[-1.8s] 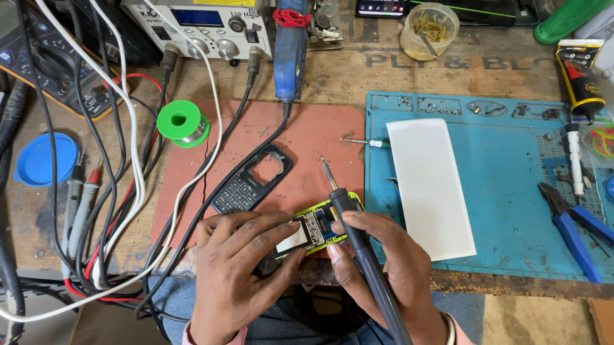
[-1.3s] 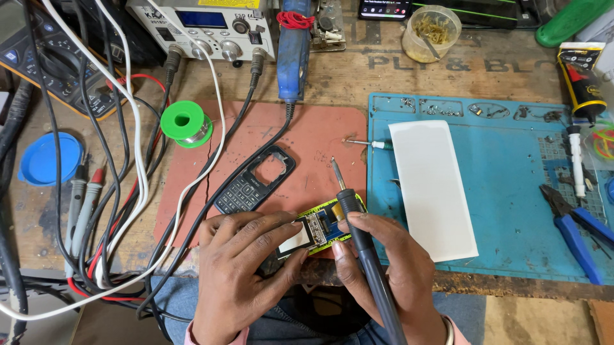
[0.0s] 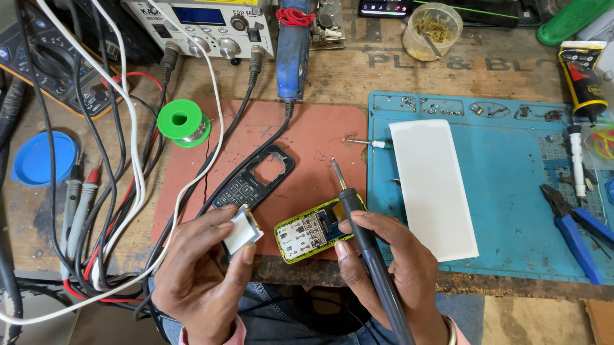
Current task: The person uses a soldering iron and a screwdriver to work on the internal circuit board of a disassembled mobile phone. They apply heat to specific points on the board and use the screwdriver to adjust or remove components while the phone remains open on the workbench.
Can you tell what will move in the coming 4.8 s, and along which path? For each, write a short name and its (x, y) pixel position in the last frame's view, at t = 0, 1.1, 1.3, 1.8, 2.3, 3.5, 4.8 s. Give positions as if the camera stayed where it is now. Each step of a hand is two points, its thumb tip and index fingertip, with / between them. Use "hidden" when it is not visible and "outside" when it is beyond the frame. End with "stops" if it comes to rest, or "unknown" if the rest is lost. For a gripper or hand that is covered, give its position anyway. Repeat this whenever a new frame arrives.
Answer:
dark grey soldering iron: (371, 255) (373, 253) (374, 253) (352, 256) (343, 246) (352, 245) (358, 250)
small white phone LCD screen: (242, 233) (257, 221) (266, 214) (260, 221) (166, 208) (185, 204) (219, 215)
open yellow-green phone body with circuit board: (318, 230) (313, 222) (313, 221) (301, 222) (290, 227) (295, 224) (297, 224)
left hand: (253, 242)/(227, 222) (268, 237)/(250, 211) (274, 235)/(262, 196) (268, 239)/(255, 209) (183, 222)/(165, 204) (191, 215)/(175, 212) (225, 228)/(205, 212)
right hand: (342, 248)/(361, 212) (338, 234)/(356, 198) (332, 229)/(352, 193) (312, 236)/(333, 196) (305, 231)/(326, 193) (316, 230)/(336, 191) (321, 230)/(338, 192)

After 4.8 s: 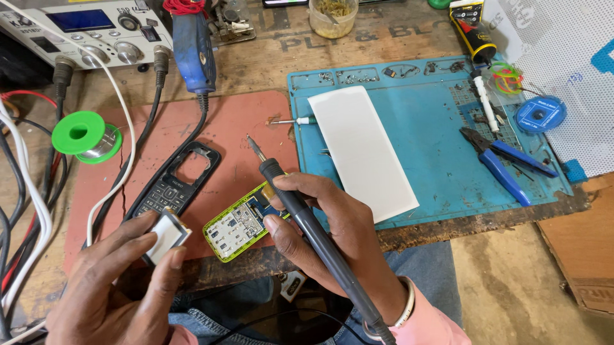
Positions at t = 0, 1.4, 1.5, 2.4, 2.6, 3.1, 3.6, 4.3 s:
dark grey soldering iron: (315, 235) (322, 231) (322, 231) (323, 231) (323, 231) (323, 231) (343, 221) (343, 227)
small white phone LCD screen: (165, 238) (216, 225) (217, 225) (221, 229) (221, 228) (222, 228) (232, 229) (242, 227)
open yellow-green phone body with circuit board: (246, 222) (252, 220) (252, 219) (252, 220) (253, 219) (253, 219) (261, 215) (268, 214)
left hand: (175, 251)/(147, 237) (231, 243)/(209, 220) (231, 243)/(209, 220) (236, 244)/(210, 218) (235, 244)/(209, 219) (237, 245)/(210, 218) (245, 246)/(229, 218) (261, 241)/(249, 217)
right hand: (272, 223)/(282, 181) (277, 223)/(289, 179) (277, 223)/(289, 179) (277, 225)/(288, 180) (277, 223)/(289, 180) (279, 224)/(288, 180) (312, 215)/(303, 172) (302, 216)/(298, 169)

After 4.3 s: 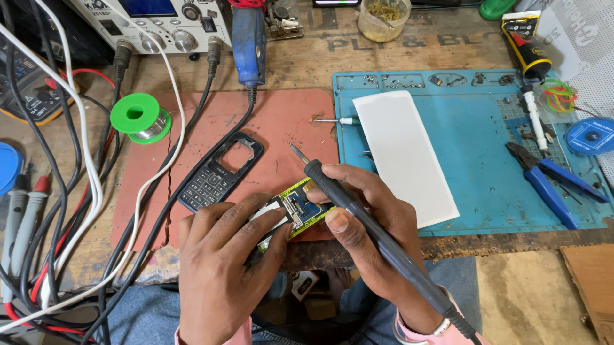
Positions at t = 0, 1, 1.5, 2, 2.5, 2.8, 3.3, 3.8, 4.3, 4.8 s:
dark grey soldering iron: (372, 230) (336, 234) (337, 234) (338, 233) (343, 235) (342, 235) (347, 237) (362, 229) stops
small white phone LCD screen: (269, 219) (193, 232) (237, 231) (242, 222) (214, 216) (221, 217) (226, 215) (245, 212) (253, 212) (262, 212)
open yellow-green phone body with circuit board: (296, 210) (265, 219) (264, 214) (266, 202) (266, 205) (267, 205) (269, 204) (277, 203) (278, 201) (283, 200)
left hand: (285, 235)/(277, 210) (208, 251)/(190, 225) (246, 254)/(241, 226) (257, 232)/(243, 211) (233, 219)/(216, 198) (237, 223)/(222, 201) (248, 227)/(242, 200) (269, 231)/(269, 202) (275, 231)/(274, 201) (281, 227)/(276, 198)
right hand: (334, 215)/(330, 168) (290, 242)/(298, 176) (293, 238)/(299, 181) (295, 232)/(299, 177) (296, 227)/(301, 178) (297, 229)/(301, 178) (299, 228)/(303, 177) (318, 220)/(318, 171) stops

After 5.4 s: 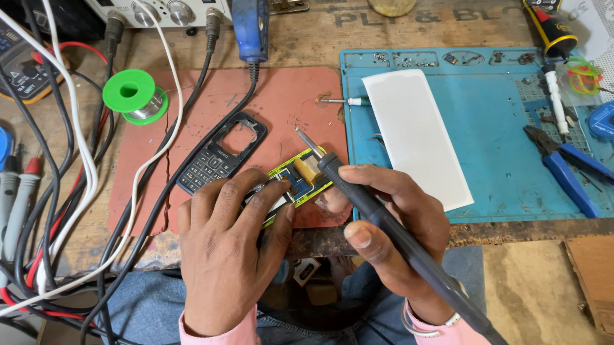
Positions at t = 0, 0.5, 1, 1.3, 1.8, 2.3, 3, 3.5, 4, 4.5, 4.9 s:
dark grey soldering iron: (384, 220) (398, 226) (401, 242) (408, 235) (402, 299) (406, 319) (398, 319) (377, 335) (377, 332) stops
small white phone LCD screen: (268, 201) (265, 200) (265, 203) (264, 208) (277, 234) (276, 238) (281, 249) (282, 259) stops
open yellow-green phone body with circuit board: (289, 185) (292, 185) (295, 187) (296, 193) (312, 211) (311, 214) (316, 223) (320, 232) stops
left hand: (288, 212)/(283, 182) (290, 217)/(289, 191) (291, 222)/(290, 195) (288, 229)/(290, 200) (304, 257)/(303, 225) (309, 257)/(304, 228) (312, 265)/(305, 231) (312, 272)/(307, 241) (317, 275)/(310, 247) (317, 276)/(311, 248) (314, 272)/(306, 246)
right hand: (351, 229)/(352, 174) (359, 204)/(357, 178) (360, 219)/(365, 190) (381, 226)/(375, 194) (418, 299)/(398, 282) (417, 299)/(405, 298) (429, 333)/(409, 325) (419, 344)/(402, 336) outside/(405, 340) outside/(407, 342) (422, 343)/(410, 342)

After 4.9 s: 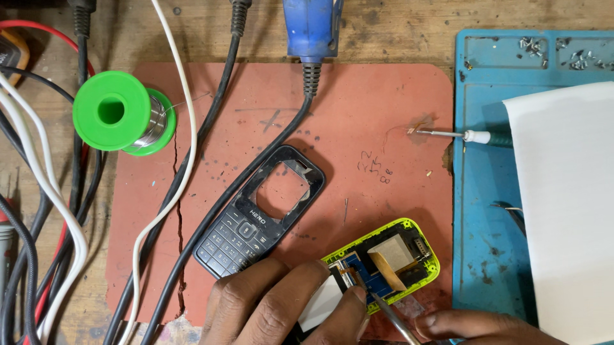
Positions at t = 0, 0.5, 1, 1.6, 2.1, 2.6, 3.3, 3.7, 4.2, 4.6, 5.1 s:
dark grey soldering iron: (397, 320) (394, 319) (395, 320) (397, 323) (396, 323) (399, 323) (408, 328) (411, 326) (413, 322) (442, 316) (484, 313)
open yellow-green phone body with circuit board: (369, 271) hidden hidden hidden hidden hidden (369, 269) (369, 268) (370, 267) (369, 266) (353, 271)
right hand: (450, 343)/(436, 338) (455, 339)/(437, 335) (451, 339)/(433, 331) (460, 342)/(443, 334) (458, 344)/(443, 337) (458, 339)/(449, 333) outside/(427, 332) (455, 340)/(428, 323) (446, 319)/(434, 306) (469, 315)/(441, 297) (458, 291)/(480, 261)

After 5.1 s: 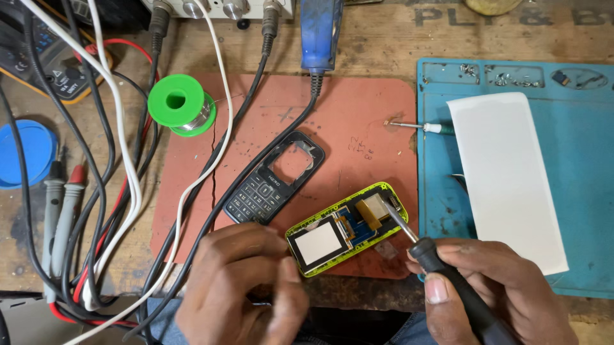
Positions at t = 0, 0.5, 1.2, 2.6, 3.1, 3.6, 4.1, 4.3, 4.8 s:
dark grey soldering iron: (459, 290) (519, 297) (522, 269) (482, 168) (476, 322) outside (445, 291) (438, 293) (428, 293)
green and white screwdriver: (445, 129) (445, 129) (445, 129) (442, 123) (378, 239) (342, 285) (255, 260) (283, 266) (295, 275)
white rectangular paper sheet: (507, 184) (507, 184) (507, 184) (593, 172) (586, 175) stops
left hand: (291, 256)/(274, 265) (162, 258)/(182, 268) (175, 229)/(193, 251) (197, 222)/(207, 251) (377, 275)/(379, 270) (326, 249)/(327, 245) (291, 240)/(266, 228) (320, 242)/(298, 234) (337, 254)/(311, 243)
right hand: (437, 273)/(453, 247) (512, 272)/(498, 240) (451, 234)/(536, 197) (468, 148)/(490, 127) (411, 262)/(460, 261) (378, 328)/(440, 329) (400, 277)/(424, 231) (386, 283)/(406, 236) (389, 305)/(402, 258)

